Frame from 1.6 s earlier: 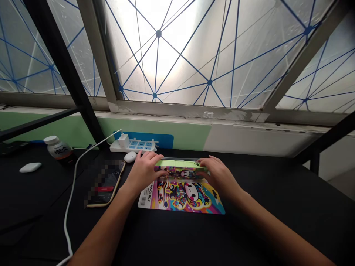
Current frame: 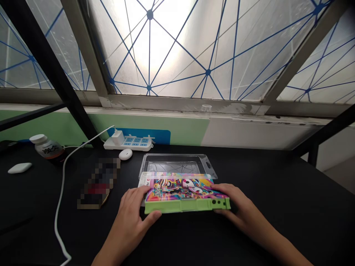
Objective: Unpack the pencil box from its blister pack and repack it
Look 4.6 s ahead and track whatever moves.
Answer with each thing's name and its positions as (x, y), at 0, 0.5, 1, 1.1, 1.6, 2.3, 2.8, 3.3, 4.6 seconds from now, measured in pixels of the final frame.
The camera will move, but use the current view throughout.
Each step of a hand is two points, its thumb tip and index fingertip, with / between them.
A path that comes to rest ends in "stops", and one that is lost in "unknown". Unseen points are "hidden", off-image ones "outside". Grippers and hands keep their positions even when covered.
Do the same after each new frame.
colorful printed backing card: (177, 177) (177, 177) (177, 177) (177, 177) (177, 177) (177, 177) (177, 177) (180, 192) (218, 174)
green cartoon pencil box: (186, 197) (181, 198) (181, 197) (181, 198) (181, 197) (183, 198) (175, 163) (164, 169) (164, 169)
clear plastic blister tray: (177, 166) (177, 166) (177, 166) (177, 166) (177, 166) (177, 166) (177, 166) (177, 166) (161, 168)
left hand: (156, 208)/(151, 189) (156, 211)/(150, 183) (156, 208)/(150, 180) (155, 207)/(151, 182) (154, 209)/(149, 181) (148, 208)/(145, 182) (157, 166)/(149, 153) (178, 165)/(171, 153) (166, 169)/(163, 157)
right hand: (218, 206)/(213, 188) (196, 193)/(195, 186) (177, 188)/(181, 183) (177, 191)/(182, 184) (223, 244)/(211, 190) (218, 212)/(216, 189) (199, 170)/(196, 157) (182, 217)/(173, 193) (213, 159)/(219, 166)

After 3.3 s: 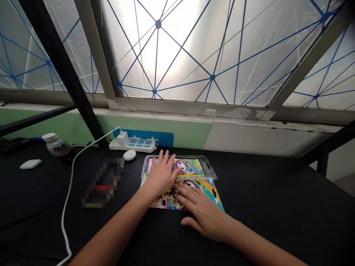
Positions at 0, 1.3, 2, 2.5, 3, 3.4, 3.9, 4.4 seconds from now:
colorful printed backing card: (182, 194) (220, 178) (235, 185) (239, 183) (225, 188) (226, 186) (215, 183) (211, 180)
green cartoon pencil box: (179, 167) (179, 167) (179, 167) (179, 167) (177, 177) (182, 178) (173, 177) (171, 176)
clear plastic blister tray: (180, 168) (163, 170) (167, 173) (167, 173) (175, 178) (182, 179) (172, 178) (170, 177)
left hand: (180, 168)/(174, 155) (168, 171)/(165, 159) (169, 174)/(167, 160) (169, 174)/(167, 161) (181, 181)/(179, 167) (155, 150)/(159, 150) (151, 150)/(160, 152) (168, 168)/(167, 160)
right hand: (183, 220)/(175, 195) (216, 163)/(222, 170) (216, 167)/(217, 172) (221, 164)/(221, 168) (210, 168)/(212, 172) (213, 173)/(215, 172) (197, 177)/(194, 166) (195, 175)/(193, 167)

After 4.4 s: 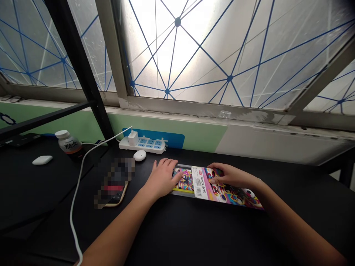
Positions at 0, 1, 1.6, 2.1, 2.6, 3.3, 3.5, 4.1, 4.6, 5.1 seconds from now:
colorful printed backing card: (227, 187) (248, 194) (240, 191) (258, 199) (263, 201) (255, 196) (260, 197) (238, 197) (228, 193) (202, 185)
green cartoon pencil box: (185, 180) (190, 181) (195, 181) (192, 182) (194, 181) (193, 180) (192, 181) (200, 182) (184, 180) (193, 179)
clear plastic blister tray: (185, 182) (190, 182) (193, 183) (191, 183) (191, 182) (191, 182) (190, 181) (194, 183) (181, 181) (192, 181)
left hand: (183, 172)/(180, 163) (184, 175)/(185, 167) (200, 179)/(194, 165) (192, 185)/(188, 167) (184, 184)/(186, 166) (186, 186)/(187, 167) (186, 186)/(187, 167) (209, 186)/(205, 167) (169, 152)/(174, 151) (185, 173)/(182, 162)
right hand: (211, 181)/(206, 172) (236, 186)/(237, 182) (218, 182)/(216, 169) (238, 189)/(244, 187) (247, 192)/(257, 191) (240, 187)/(247, 187) (245, 188)/(255, 188) (218, 184)/(221, 178) (217, 187)/(213, 172) (188, 177)/(189, 168)

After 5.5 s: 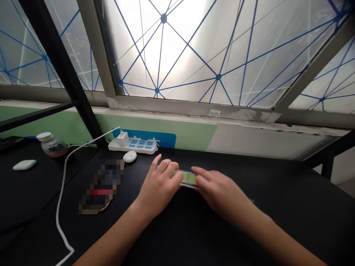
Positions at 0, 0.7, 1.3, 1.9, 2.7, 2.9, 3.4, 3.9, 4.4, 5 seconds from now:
colorful printed backing card: (190, 185) (208, 198) (204, 180) (189, 181) (212, 186) (223, 186) (246, 194) (223, 244) (183, 215) (190, 213)
green cartoon pencil box: (189, 178) (201, 182) (201, 185) hidden hidden (178, 181) (174, 179) (179, 175) stops
clear plastic blister tray: (189, 180) (195, 185) (198, 185) (179, 179) (157, 172) (175, 180) (171, 179) (178, 174) (182, 175) (182, 175)
left hand: (180, 179)/(179, 180) (178, 193)/(183, 169) (181, 183)/(184, 175) (184, 200)/(177, 180) (183, 202)/(180, 168) (186, 200)/(182, 168) (178, 184)/(175, 165) (180, 177)/(177, 163) (176, 172)/(176, 164) (174, 175)/(171, 162)
right hand: (199, 186)/(195, 185) (206, 193)/(205, 180) (207, 189)/(206, 181) (200, 197)/(186, 182) (209, 207)/(199, 186) (218, 201)/(212, 185) (219, 192)/(202, 180) (180, 258)/(167, 235) (174, 205)/(171, 206) (194, 176)/(192, 167)

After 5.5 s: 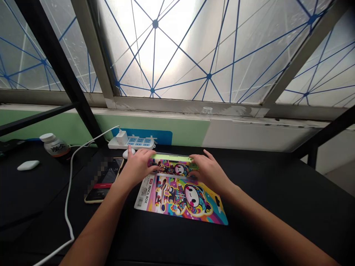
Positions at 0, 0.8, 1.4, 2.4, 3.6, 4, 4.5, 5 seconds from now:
colorful printed backing card: (180, 199) (180, 199) (180, 199) (180, 199) (180, 199) (180, 199) (180, 199) (189, 196)
green cartoon pencil box: (174, 166) (183, 205) (183, 201) (183, 201) (183, 200) (182, 187) (176, 166) (172, 164)
left hand: (158, 164)/(157, 156) (154, 217)/(151, 185) (158, 210)/(150, 188) (160, 215)/(152, 184) (138, 208)/(142, 185) (159, 197)/(146, 171) (162, 167)/(156, 159) (175, 162)/(167, 152)
right hand: (191, 171)/(189, 164) (211, 225)/(202, 202) (217, 219)/(211, 195) (175, 189)/(175, 186) (220, 203)/(216, 189) (218, 202)/(215, 183) (196, 177)/(194, 165) (193, 234)/(180, 202)

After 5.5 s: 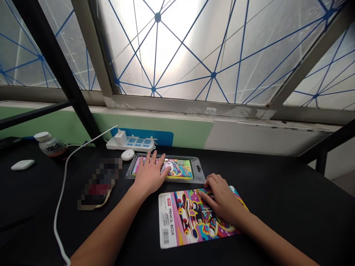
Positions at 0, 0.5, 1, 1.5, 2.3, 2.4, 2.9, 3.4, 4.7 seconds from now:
colorful printed backing card: (203, 216) (227, 183) (238, 185) (241, 188) (233, 191) (230, 190) (189, 181) (194, 179) (187, 160)
green cartoon pencil box: (166, 168) (165, 172) (166, 173) (167, 173) (178, 182) (176, 182) hidden hidden (187, 174)
clear plastic blister tray: (166, 168) (165, 174) (166, 174) (168, 174) (177, 183) (174, 183) hidden hidden (187, 173)
right hand: (201, 191)/(206, 191) (219, 167)/(227, 175) (210, 170)/(214, 172) (213, 169)/(218, 171) (206, 175)/(207, 169) (203, 174)/(204, 167) (165, 166)/(170, 163) (211, 176)/(216, 169) (201, 189)/(201, 162)

